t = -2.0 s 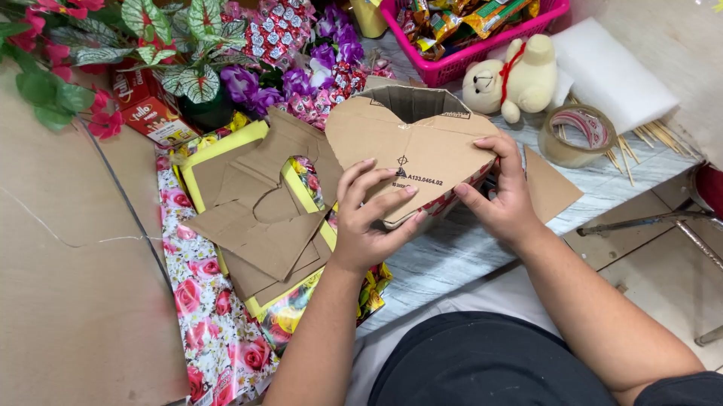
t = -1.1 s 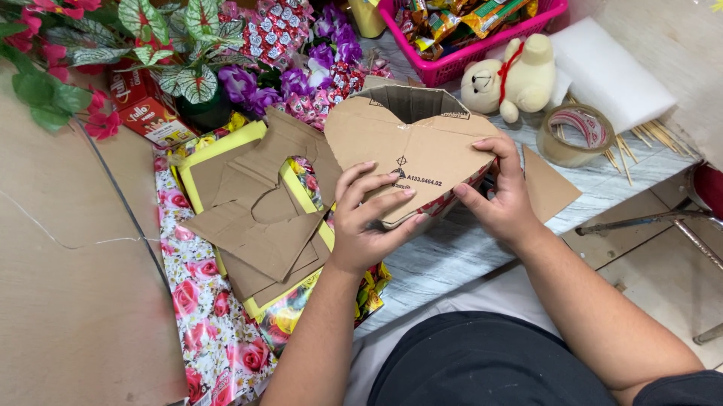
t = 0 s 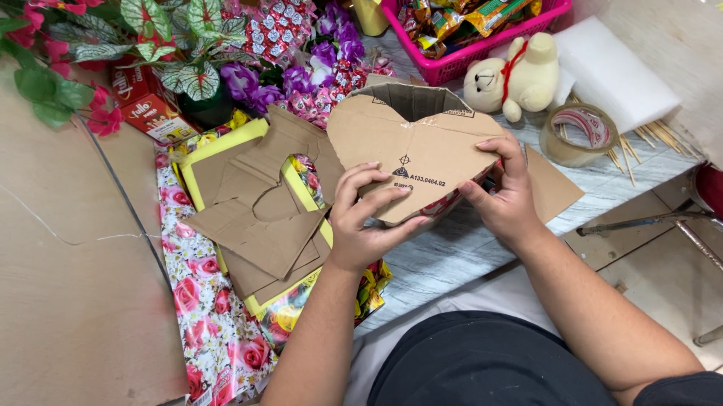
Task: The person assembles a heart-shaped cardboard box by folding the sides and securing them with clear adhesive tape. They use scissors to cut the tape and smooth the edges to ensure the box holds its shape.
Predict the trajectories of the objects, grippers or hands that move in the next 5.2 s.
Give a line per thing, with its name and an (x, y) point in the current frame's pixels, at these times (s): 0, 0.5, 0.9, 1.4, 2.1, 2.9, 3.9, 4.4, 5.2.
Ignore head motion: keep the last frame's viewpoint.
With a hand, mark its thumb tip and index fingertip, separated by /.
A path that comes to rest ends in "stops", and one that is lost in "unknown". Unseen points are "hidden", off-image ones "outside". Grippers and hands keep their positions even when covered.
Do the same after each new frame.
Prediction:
roll of clear tape: (578, 134) (578, 134) (578, 134) (578, 134) (578, 134) (578, 134) (578, 134) (585, 132) (493, 97)
curved cardboard box wall: (420, 164) (420, 164) (421, 165) (418, 164) (416, 165) (416, 164) (416, 168) (416, 178) (416, 178)
left hand: (425, 214)/(404, 191) (423, 214)/(402, 194) (419, 211)/(402, 196) (417, 212)/(400, 194) (417, 213)/(401, 195) (425, 210)/(406, 192) (425, 208)/(408, 192) (429, 213)/(410, 193) (395, 152)/(366, 96)
right hand: (461, 182)/(482, 150) (459, 189)/(482, 149) (459, 191)/(489, 137) (457, 189)/(491, 133) (475, 172)/(487, 136) (478, 170)/(486, 138) (489, 173)/(484, 147) (558, 154)/(562, 127) (516, 126)/(528, 80)

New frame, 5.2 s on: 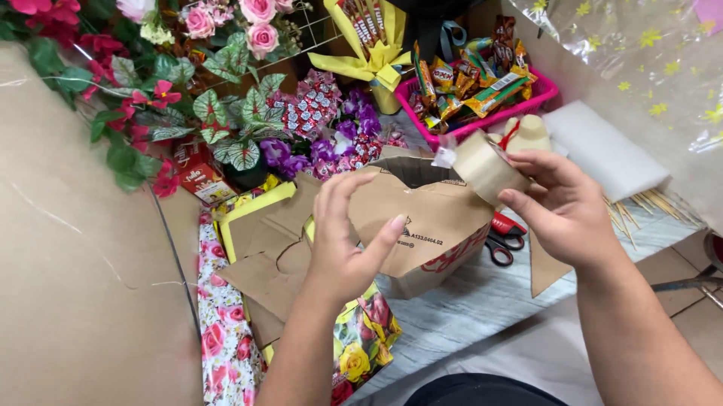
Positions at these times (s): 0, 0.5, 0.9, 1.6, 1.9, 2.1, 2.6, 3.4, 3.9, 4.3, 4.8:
roll of clear tape: (489, 169) (364, 154) (368, 162) (508, 112) (560, 101) (587, 105) (573, 117) (532, 187) (506, 205) (485, 196) (476, 190)
left hand: (398, 221)/(375, 177) (325, 143)/(315, 130) (320, 149)/(321, 145) (446, 119)/(454, 93) (498, 122)/(503, 119) (532, 108)/(525, 122) (513, 134)/(526, 129) (505, 194)/(518, 149) (484, 189)/(484, 174) (467, 176)/(467, 173) (445, 163)/(445, 160)
right hand: (507, 195)/(512, 159) (389, 173)/(386, 136) (389, 180)/(390, 141) (514, 129)/(538, 91) (557, 110)/(585, 80) (581, 113)/(613, 85) (572, 124)/(598, 98) (564, 156)/(515, 139) (535, 156)/(481, 161) (503, 166)/(458, 164) (491, 158)/(457, 181)

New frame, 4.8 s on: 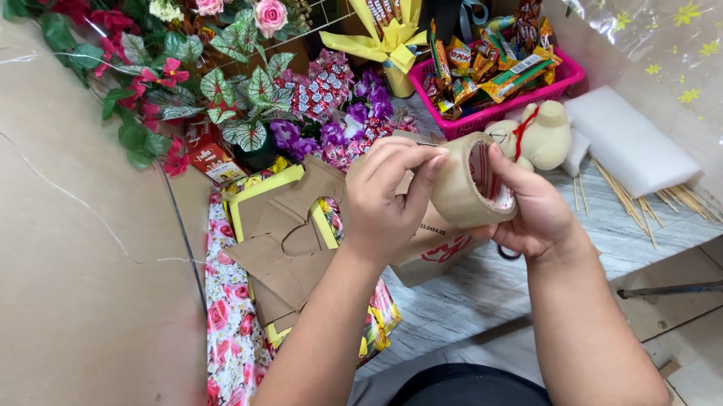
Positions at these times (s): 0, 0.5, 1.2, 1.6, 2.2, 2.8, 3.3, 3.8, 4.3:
roll of clear tape: (473, 180) (456, 179) (479, 190) (482, 219) (492, 229) (542, 219) (557, 195) (547, 192) (546, 192)
left hand: (440, 151)/(440, 148) (396, 150)/(401, 144) (379, 196)/(380, 194) (394, 246)/(360, 210) (389, 268)/(389, 260) (382, 286)/(381, 281) (395, 276)/(395, 275) stops
right hand: (493, 148)/(457, 171) (474, 245)/(483, 163) (487, 165)/(513, 186) (488, 238)/(492, 226) (481, 226)/(497, 232) (537, 217)/(578, 218) (533, 203)/(590, 194) (521, 197)/(569, 192) (521, 197)/(565, 193)

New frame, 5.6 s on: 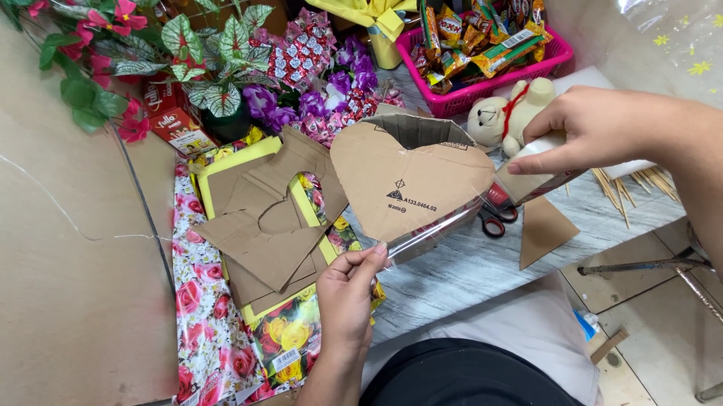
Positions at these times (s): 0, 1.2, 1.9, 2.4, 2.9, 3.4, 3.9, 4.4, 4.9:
roll of clear tape: (542, 167) (542, 162) (549, 137) (550, 145) (547, 145) (552, 143) (552, 143) (555, 148) (559, 155)
left hand: (382, 250)/(381, 249) (387, 250)/(386, 248) (388, 247)/(387, 246) (384, 245)/(370, 238) (373, 247)/(370, 249) (384, 244)/(370, 241) (370, 239)/(360, 241) (368, 230)/(373, 228) (374, 239)/(380, 239)
right hand: (512, 172)/(569, 158) (508, 167)/(571, 153) (508, 149)/(551, 135) (512, 156)/(522, 148) (510, 155)/(522, 144) (510, 154)/(532, 140) (513, 150)/(529, 142) (514, 153)/(530, 150) (510, 161)/(534, 158)

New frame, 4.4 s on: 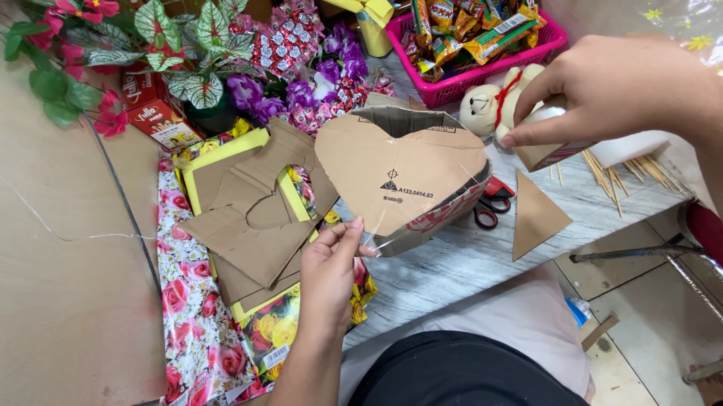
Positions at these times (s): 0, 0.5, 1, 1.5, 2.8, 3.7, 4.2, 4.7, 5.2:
heart-shaped cardboard panel: (396, 170) (402, 173) (411, 180) stops
roll of clear tape: (549, 136) (553, 143) (558, 147) (561, 154) (557, 163) (557, 165) stops
left hand: (358, 224)/(363, 221) (365, 233)/(370, 233) (366, 237)/(370, 243) (381, 261)/(377, 258) (391, 255)/(384, 257) (390, 254)/(385, 257) (389, 253)/(383, 256) (392, 248)/(384, 244) (388, 246)/(392, 249)
right hand: (506, 142)/(523, 139) (502, 150)/(528, 147) (512, 154)/(529, 151) (520, 160)/(531, 154) (520, 170)/(532, 170) (518, 173)/(535, 173) (512, 174)/(546, 177) stops

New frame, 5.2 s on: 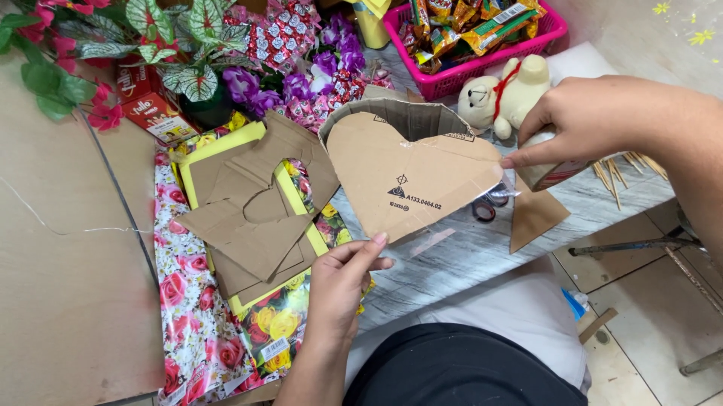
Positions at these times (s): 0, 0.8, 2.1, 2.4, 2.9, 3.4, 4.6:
heart-shaped cardboard panel: (408, 175) (408, 175) (412, 174) (412, 172) (414, 173) (417, 178) (537, 103)
roll of clear tape: (549, 159) (547, 160) (546, 159) (544, 164) (540, 168) (540, 176) (555, 198)
left hand: (384, 239)/(388, 242) (406, 238)/(404, 207) (386, 232)/(442, 210) (380, 222)/(428, 209) (369, 199)/(350, 136) (401, 145)/(342, 141) (563, 88)/(540, 57)
right hand: (509, 167)/(542, 168) (507, 168)/(540, 170) (522, 160)/(528, 169) (531, 167)/(518, 165) (526, 169)/(513, 169) (533, 168)/(516, 172) (542, 195)/(553, 170)

